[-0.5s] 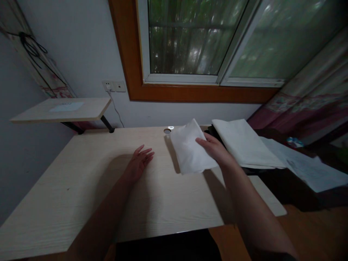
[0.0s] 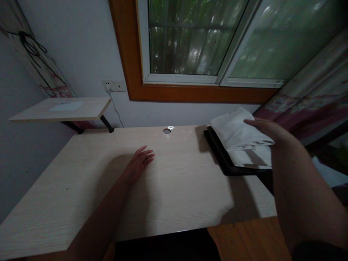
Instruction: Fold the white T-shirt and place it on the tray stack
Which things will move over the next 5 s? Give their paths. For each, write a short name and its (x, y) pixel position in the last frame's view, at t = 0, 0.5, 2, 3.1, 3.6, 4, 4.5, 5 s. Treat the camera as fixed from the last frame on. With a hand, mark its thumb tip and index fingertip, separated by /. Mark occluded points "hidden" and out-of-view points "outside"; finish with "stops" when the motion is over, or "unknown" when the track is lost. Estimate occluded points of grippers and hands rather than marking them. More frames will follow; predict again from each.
small white T-shirt: (240, 130) (244, 134) (236, 135) (243, 137) (244, 135) (243, 139) stops
left hand: (146, 153)/(146, 147) (147, 154)/(147, 147) (150, 157)/(153, 154) (151, 158)/(154, 155) (151, 158)/(156, 155) (152, 157)/(156, 156) (151, 158)/(154, 153) (156, 178)/(156, 158)
right hand: (243, 123)/(238, 124) (250, 127)/(248, 126) (227, 133)/(230, 129) (225, 129)/(228, 130) (217, 138)/(225, 131) (222, 152)/(232, 148) (202, 160)/(201, 152) (170, 179)/(165, 159)

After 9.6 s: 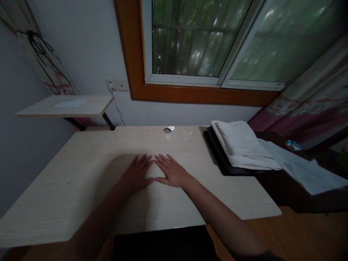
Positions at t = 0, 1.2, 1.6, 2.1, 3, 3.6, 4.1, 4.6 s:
small white T-shirt: (240, 139) (240, 139) (240, 139) (241, 135) (154, 169) (150, 168) (150, 167) (147, 165)
left hand: (154, 180)/(154, 162) (146, 169)/(150, 159) (139, 162)/(142, 162) (141, 167)/(144, 165) (138, 161)/(137, 151) (134, 159)/(135, 154) (134, 159)/(135, 156) (120, 158)/(121, 156)

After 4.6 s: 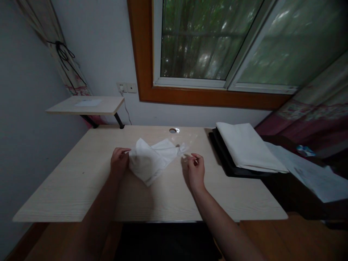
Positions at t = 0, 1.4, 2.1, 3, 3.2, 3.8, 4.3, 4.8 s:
small white T-shirt: (153, 159) (163, 164) (162, 163) (158, 161) (160, 161) (164, 158) stops
left hand: (129, 152)/(130, 151) (152, 170)/(155, 166) (146, 162)/(149, 159) (148, 165)/(150, 163) (156, 175)/(159, 170) (148, 164)/(150, 163) (147, 162)/(149, 162) (141, 161)/(144, 158)
right hand: (189, 157)/(189, 154) (175, 161)/(173, 156) (177, 158)/(178, 160) (165, 170)/(163, 164) (171, 166)/(168, 165) (199, 152)/(201, 152) (161, 172)/(159, 164) (179, 160)/(176, 159)

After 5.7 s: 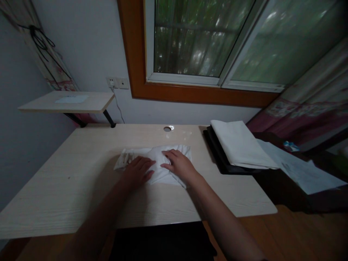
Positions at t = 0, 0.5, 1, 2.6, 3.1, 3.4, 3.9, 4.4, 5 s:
small white T-shirt: (157, 164) (160, 163) (151, 168) hidden (74, 170) (72, 163) (68, 159) stops
left hand: (151, 172)/(155, 163) (148, 164)/(147, 153) (129, 154)/(129, 150) unknown
right hand: (163, 164)/(162, 154) (158, 141)/(156, 144) (153, 141)/(161, 145) (163, 155)/(160, 154) (163, 159)/(159, 159) (163, 159)/(159, 159) (163, 159)/(159, 160) (163, 159)/(159, 160) (163, 163)/(159, 163)

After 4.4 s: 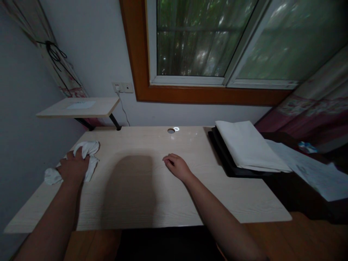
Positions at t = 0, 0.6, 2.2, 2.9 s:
larger folded white garment: (249, 146) (249, 146) (249, 145) (212, 144)
right hand: (166, 161)/(163, 162) (167, 165)/(163, 165) (234, 148)/(227, 146) (202, 151)/(192, 150)

